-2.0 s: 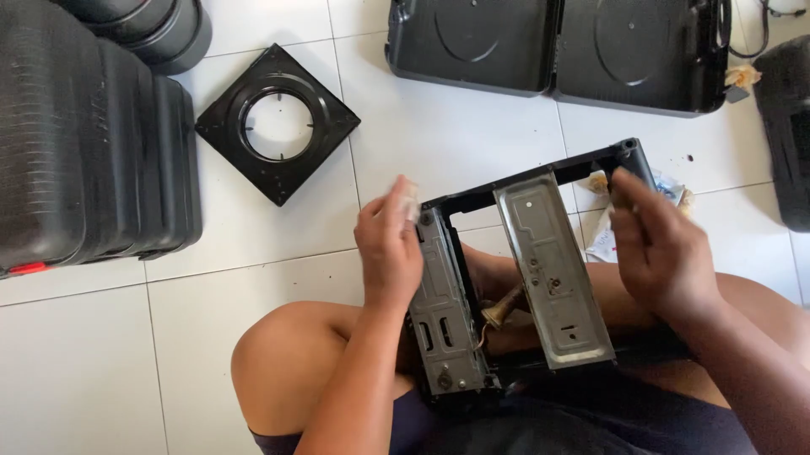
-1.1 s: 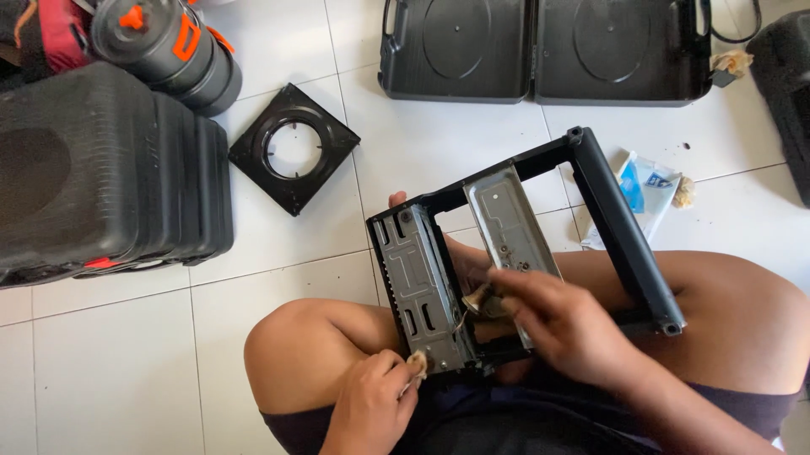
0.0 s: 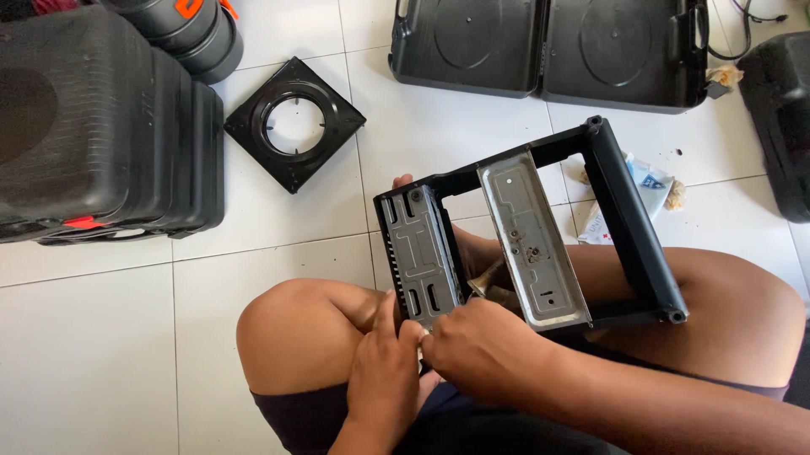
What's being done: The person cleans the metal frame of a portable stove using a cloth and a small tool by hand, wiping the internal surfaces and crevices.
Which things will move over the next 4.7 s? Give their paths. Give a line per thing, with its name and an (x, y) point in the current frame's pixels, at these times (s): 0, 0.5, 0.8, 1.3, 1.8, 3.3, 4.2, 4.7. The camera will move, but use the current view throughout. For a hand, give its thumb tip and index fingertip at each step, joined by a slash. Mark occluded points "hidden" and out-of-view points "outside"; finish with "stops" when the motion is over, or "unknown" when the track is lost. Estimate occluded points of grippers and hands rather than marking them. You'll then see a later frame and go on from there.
small stained white cloth: (423, 335) (424, 343) (424, 347) (417, 319) (383, 225) hidden hidden hidden
small pick tool with wooden handle: hidden hidden hidden (471, 299) hidden hidden hidden (467, 325)
left hand: (436, 376)/(414, 342) (435, 345)/(419, 329) (444, 365)/(415, 332) (418, 315)/(410, 323) (409, 211)/(382, 214) (423, 207)/(420, 237) (421, 212)/(420, 240) (413, 212)/(417, 229)
right hand: (448, 350)/(447, 354) (410, 333)/(412, 332) (424, 325)/(440, 325) (475, 303)/(464, 299) (464, 350)/(458, 341) (394, 344)/(407, 334) (439, 331)/(450, 344) (470, 332)/(457, 313)

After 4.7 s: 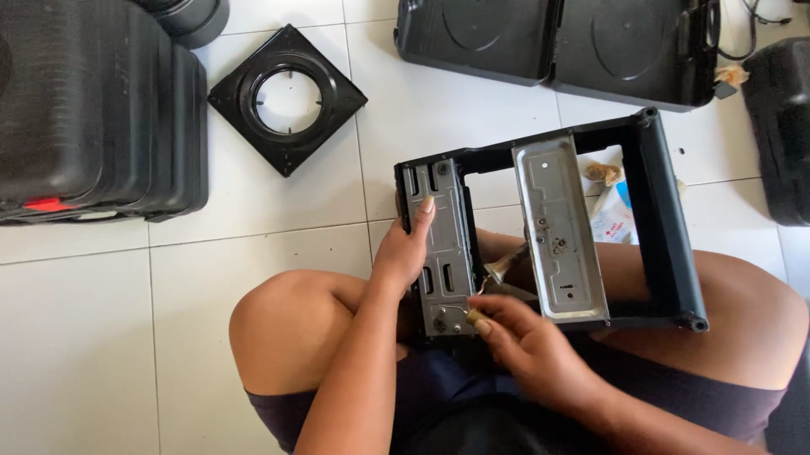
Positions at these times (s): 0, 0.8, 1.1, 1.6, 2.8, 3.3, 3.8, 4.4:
black metal portable stove frame: (551, 231) (550, 237) (551, 235) (550, 235) (552, 244) (556, 242) (562, 235) (567, 242)
small pick tool with wooden handle: (476, 317) (457, 343) (453, 344) (447, 346) hidden hidden (492, 309) (531, 305)
left hand: (428, 198)/(424, 215) (426, 202)/(421, 211) (426, 201)/(421, 207) (425, 202)/(421, 204) (451, 192)/(437, 227) (446, 202)/(435, 228) (440, 203)/(425, 219) (435, 308)/(439, 298)
right hand: (480, 325)/(465, 304) (469, 367)/(445, 346) (477, 352)/(452, 332) (450, 368)/(439, 353) (453, 332)/(459, 319) (455, 326)/(458, 335) (500, 326)/(482, 295) (562, 338)/(541, 310)

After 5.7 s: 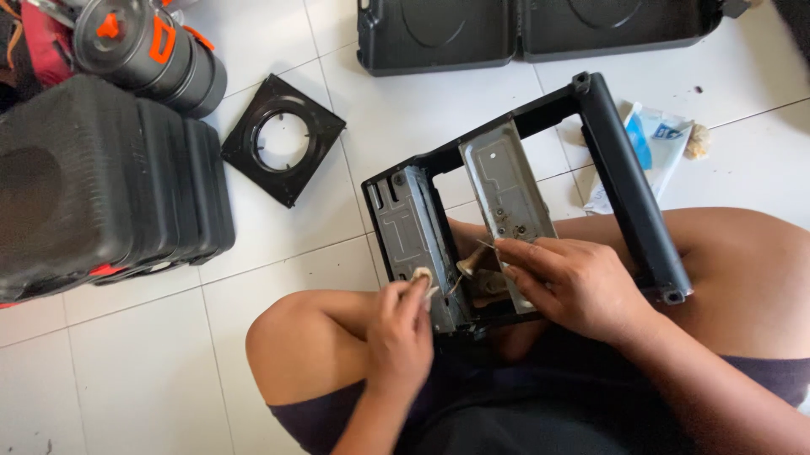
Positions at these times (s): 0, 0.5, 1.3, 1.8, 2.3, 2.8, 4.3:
small stained white cloth: (424, 278) (447, 319) (442, 343) (437, 344) (442, 351) (424, 367) (430, 334)
small pick tool with wooden handle: (504, 255) (505, 255) (527, 291) (472, 351) (475, 349) (447, 355) (496, 309)
left hand: (421, 302)/(424, 275) (445, 331)/(458, 320) (441, 360)/(440, 347) (440, 350)/(439, 337) (435, 361)/(435, 352) (414, 361)/(416, 355) (429, 342)/(434, 331)
right hand: (511, 272)/(500, 244) (512, 273)/(501, 246) (509, 290)/(495, 264) (485, 365)/(480, 358) (492, 368)/(480, 354) (472, 381)/(449, 357) (501, 327)/(490, 303)

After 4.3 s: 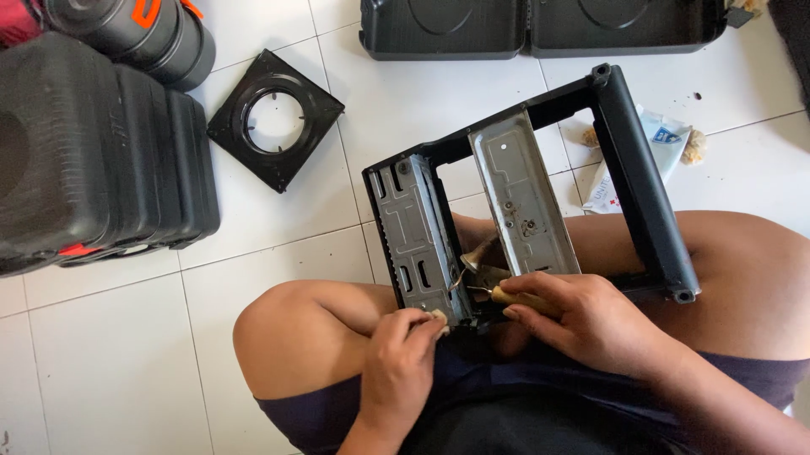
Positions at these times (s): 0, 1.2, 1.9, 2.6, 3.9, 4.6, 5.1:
small stained white cloth: (439, 321) (452, 329) (374, 315) (427, 342) (386, 325) (414, 349) (414, 350)
small pick tool with wooden handle: (509, 297) (476, 329) (460, 297) (455, 337) (482, 305) (437, 338) (447, 337)
left hand: (438, 328)/(443, 317) (446, 335)/(447, 326) (366, 317)/(369, 306) (423, 340)/(420, 338) (372, 321)/(378, 312) (406, 344)/(411, 340) (409, 344)/(407, 340)
right hand: (514, 314)/(502, 290) (489, 345)/(479, 332) (471, 312)/(457, 294) (467, 350)/(458, 336) (495, 323)/(482, 299) (448, 356)/(438, 336) (440, 358)/(439, 345)

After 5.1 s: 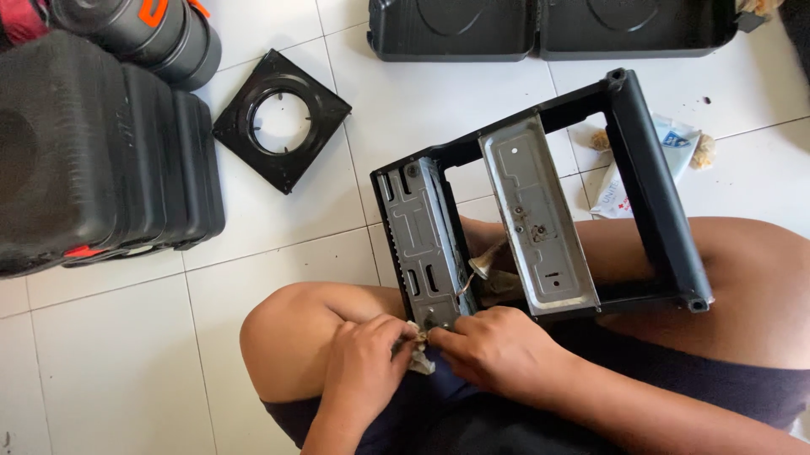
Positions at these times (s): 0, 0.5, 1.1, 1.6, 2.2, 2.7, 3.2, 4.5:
small stained white cloth: (419, 349) (432, 348) (461, 289) (467, 294) (465, 306) (465, 307) (465, 309) (462, 322)
small pick tool with wooden handle: (454, 337) (464, 336) (502, 301) (508, 311) (506, 314) (503, 317) (492, 308) hidden
left hand: (414, 343)/(412, 339) (433, 343)/(428, 342) (458, 296)/(459, 289) (458, 303)/(464, 282) (463, 324)/(464, 310) (465, 327)/(465, 317) (462, 329)/(465, 293) (459, 349)/(460, 338)
right hand: (446, 357)/(445, 344) (483, 355)/(479, 345) (520, 329)/(508, 297) (524, 339)/(512, 310) (497, 350)/(483, 324) (515, 348)/(506, 315) (504, 339)/(494, 303) (493, 341)/(481, 319)

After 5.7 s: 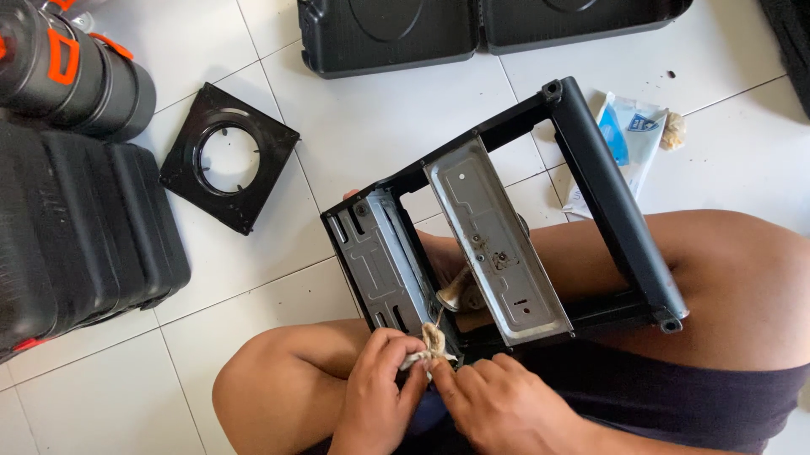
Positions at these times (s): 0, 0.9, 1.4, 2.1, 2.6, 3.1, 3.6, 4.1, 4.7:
small stained white cloth: (430, 348) (413, 333) (389, 249) (402, 236) (384, 224) (397, 235) (412, 272) (415, 278) (408, 282)
small pick tool with wooden handle: hidden (487, 328) (474, 263) (428, 240) hidden hidden hidden (433, 307) (450, 325)
left hand: (425, 360)/(424, 353) (402, 333)/(406, 322) (374, 253)/(380, 244) (394, 239)/(394, 228) (388, 229)/(382, 214) (400, 237)/(398, 227) (411, 266)/(416, 273) (411, 266)/(411, 284) (405, 269)/(404, 284)
right hand: (451, 395)/(437, 365) (497, 353)/(481, 316) (493, 288)/(477, 249) (440, 254)/(431, 234) (419, 230)/(418, 232) (430, 265)/(430, 268) (447, 321)/(439, 320) (462, 342)/(435, 310) (461, 353)/(451, 324)

